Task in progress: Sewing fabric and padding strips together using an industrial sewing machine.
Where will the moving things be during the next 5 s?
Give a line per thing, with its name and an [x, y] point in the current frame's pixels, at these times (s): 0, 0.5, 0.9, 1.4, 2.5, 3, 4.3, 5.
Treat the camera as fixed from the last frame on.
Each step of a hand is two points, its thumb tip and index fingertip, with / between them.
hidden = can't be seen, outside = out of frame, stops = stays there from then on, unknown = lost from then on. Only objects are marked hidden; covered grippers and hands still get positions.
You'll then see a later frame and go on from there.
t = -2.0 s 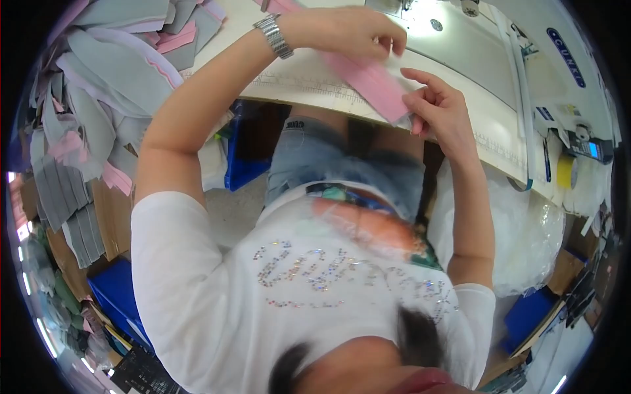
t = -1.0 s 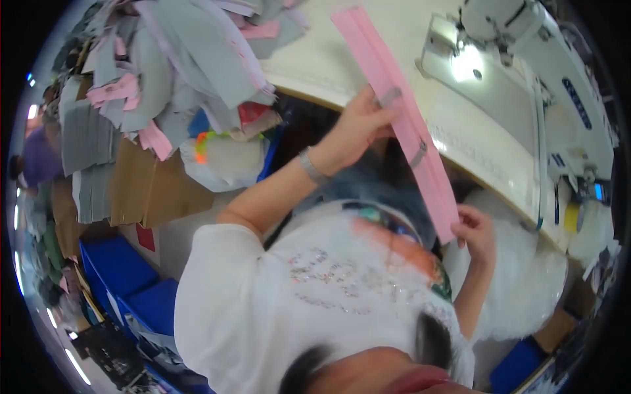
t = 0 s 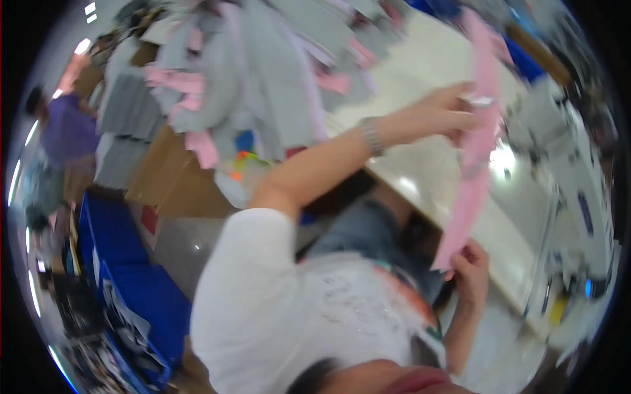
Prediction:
grey fabric strip with pink and lilac edging: hidden [289, 4] [285, 4] [386, 111] [416, 130] [412, 166] [461, 172] [426, 129]
narrow white padding strip: [543, 246] [543, 246] [543, 246] [543, 246] [543, 246] [543, 246] [461, 178] [420, 134]
left hand: [479, 125]/[478, 99] [328, 38]/[333, 26] [251, 9]/outside [319, 43]/[341, 30] [435, 149]/[430, 128] [342, 151]/[375, 144] [444, 166]/[469, 167] [471, 185]/[475, 183]
right hand: [452, 251]/[451, 233] [349, 30]/[346, 12] outside [460, 151]/[456, 148] [433, 222]/[428, 202] [427, 186]/[418, 169] [505, 230]/[504, 223] [505, 204]/[505, 190]

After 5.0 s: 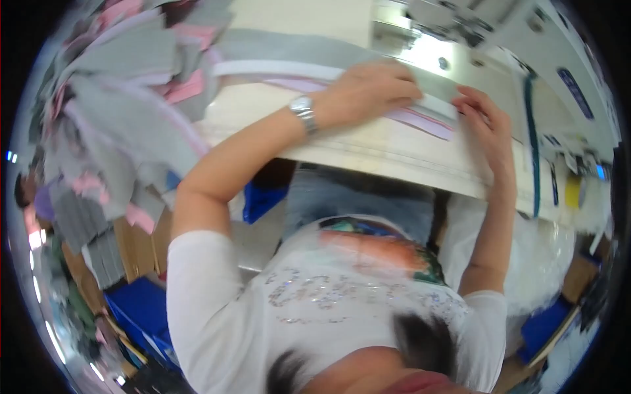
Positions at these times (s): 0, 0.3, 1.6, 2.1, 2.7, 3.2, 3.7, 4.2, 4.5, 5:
grey fabric strip with pink and lilac edging: [320, 67] [335, 69] [319, 63] [313, 55] [323, 64] [325, 59] [324, 61] [324, 66] [320, 63] [310, 46]
narrow white padding strip: [320, 73] [332, 73] [314, 68] [313, 57] [324, 60] [328, 58] [331, 62] [330, 63] [324, 61] [306, 45]
left hand: [408, 104]/[413, 98] [401, 105]/[412, 100] [387, 97]/[414, 96] [401, 94]/[413, 84] [398, 104]/[413, 99] [395, 100]/[410, 91] [391, 109]/[408, 102] [387, 113]/[408, 105] [392, 113]/[410, 107] [385, 83]/[398, 76]
right hand: [466, 107]/[459, 90] [463, 112]/[457, 96] [444, 117]/[436, 102] [424, 104]/[420, 94] [434, 118]/[429, 108] [430, 118]/[424, 107] [440, 115]/[432, 103] [438, 112]/[430, 102] [442, 110]/[433, 101] [438, 97]/[417, 79]

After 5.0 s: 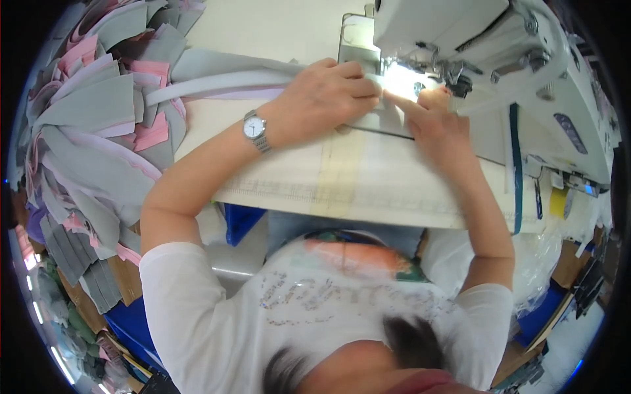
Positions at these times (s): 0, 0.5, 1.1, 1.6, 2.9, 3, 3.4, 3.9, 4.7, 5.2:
grey fabric strip with pink and lilac edging: [271, 75] [276, 75] [270, 68] [269, 61] [271, 95] [278, 95] [283, 136] [295, 138] [280, 110] [272, 114]
narrow white padding strip: [264, 79] [266, 79] [263, 71] [259, 65] [274, 165] [283, 159] [310, 200] [323, 191] [284, 171] [289, 168]
left hand: [354, 110]/[369, 101] [359, 105]/[373, 96] [362, 102]/[377, 97] [359, 82]/[376, 77] [353, 64]/[347, 57] [347, 72]/[351, 71] [354, 100]/[357, 96] [351, 103]/[360, 92] [335, 91]/[352, 86] [338, 97]/[349, 90]
right hand: [414, 117]/[390, 100] [409, 104]/[387, 93] [413, 116]/[392, 102] [403, 101]/[392, 90] [401, 99]/[389, 92] [405, 106]/[395, 99] [408, 113]/[401, 107] [402, 111]/[395, 105] [367, 152]/[357, 140] [381, 138]/[376, 127]

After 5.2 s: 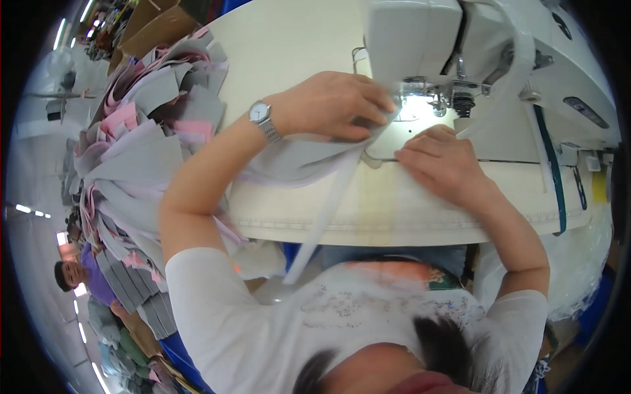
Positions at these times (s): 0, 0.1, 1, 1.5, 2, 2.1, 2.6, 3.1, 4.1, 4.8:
grey fabric strip with pink and lilac edging: [308, 158] [305, 156] [314, 163] [353, 206] [374, 191] [371, 202] [373, 207] [381, 210] [378, 234] [383, 232]
narrow white padding strip: [329, 205] [329, 204] [339, 211] [417, 219] [411, 218] [411, 217] [402, 225] [391, 246] [380, 266] hidden
left hand: [364, 133]/[373, 123] [363, 131]/[375, 122] [370, 134]/[379, 120] [398, 139]/[394, 125] [398, 125]/[396, 113] [398, 125]/[398, 113] [375, 204]/[357, 174] [385, 237]/[369, 213] [372, 279]/[371, 271] [383, 268]/[380, 238]
right hand: [410, 164]/[404, 155] [414, 159]/[409, 150] [449, 133]/[449, 125] [449, 115]/[447, 107] [446, 120]/[448, 115] [441, 124]/[444, 119] [406, 161]/[407, 146] [389, 151]/[399, 127] [384, 243]/[377, 230] [382, 245]/[376, 235]

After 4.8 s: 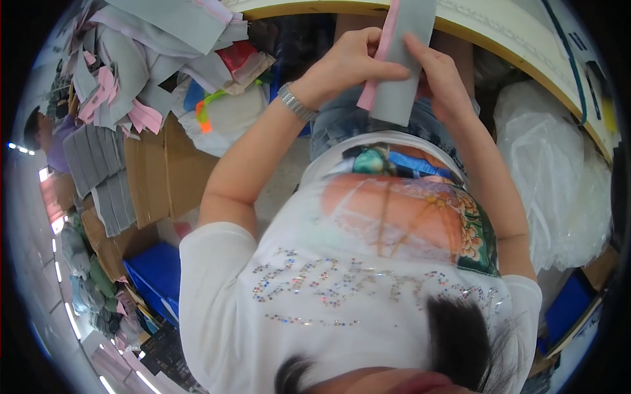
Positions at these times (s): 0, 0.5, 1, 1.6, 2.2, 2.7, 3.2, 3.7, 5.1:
grey fabric strip with pink and lilac edging: [406, 34] [397, 41] [398, 45] [402, 47] [405, 42] [408, 39] [415, 3] outside outside
left hand: [406, 75]/[400, 53] [382, 57]/[392, 62] [380, 43]/[403, 66] [402, 66]/[413, 72] [405, 74]/[410, 73] [411, 76]/[412, 67] [400, 89]/[394, 76] outside outside
right hand: [406, 39]/[394, 55] [398, 64]/[389, 57] [400, 67]/[393, 58] [409, 76]/[404, 65] [403, 127]/[397, 113] [403, 127]/[397, 116] [395, 131]/[401, 128] [397, 121]/[399, 119] [409, 102]/[413, 98]

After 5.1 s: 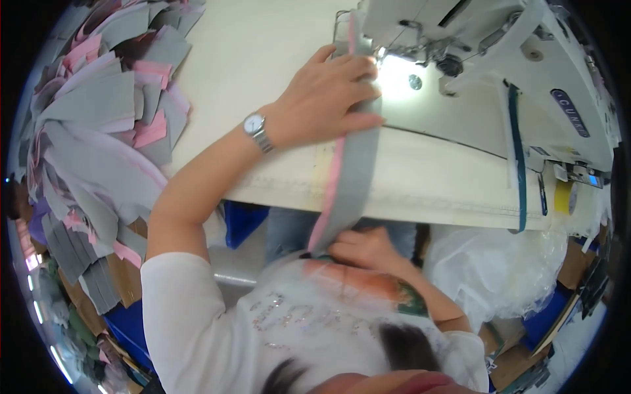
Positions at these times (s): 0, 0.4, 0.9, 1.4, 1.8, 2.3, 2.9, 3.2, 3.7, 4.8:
grey fabric strip with pink and lilac edging: [359, 138] [362, 142] [367, 138] [354, 149] [345, 155] [348, 151] [350, 157] [348, 158] [347, 168] [360, 100]
left hand: [366, 119]/[368, 94] [290, 182]/[291, 175] [387, 190]/[400, 169] [344, 177]/[339, 163] [431, 157]/[427, 117] [318, 110]/[323, 76] [344, 177]/[347, 163] [344, 179]/[343, 163] [340, 184]/[348, 168] [353, 150]/[363, 123]
right hand: [338, 257]/[341, 255] [352, 257]/[350, 256] [381, 249]/[385, 247] [391, 252]/[398, 250] [397, 252]/[406, 248] [354, 253]/[356, 251] [334, 265]/[341, 263] [334, 266]/[344, 265] [332, 277]/[344, 279] [369, 240]/[373, 236]

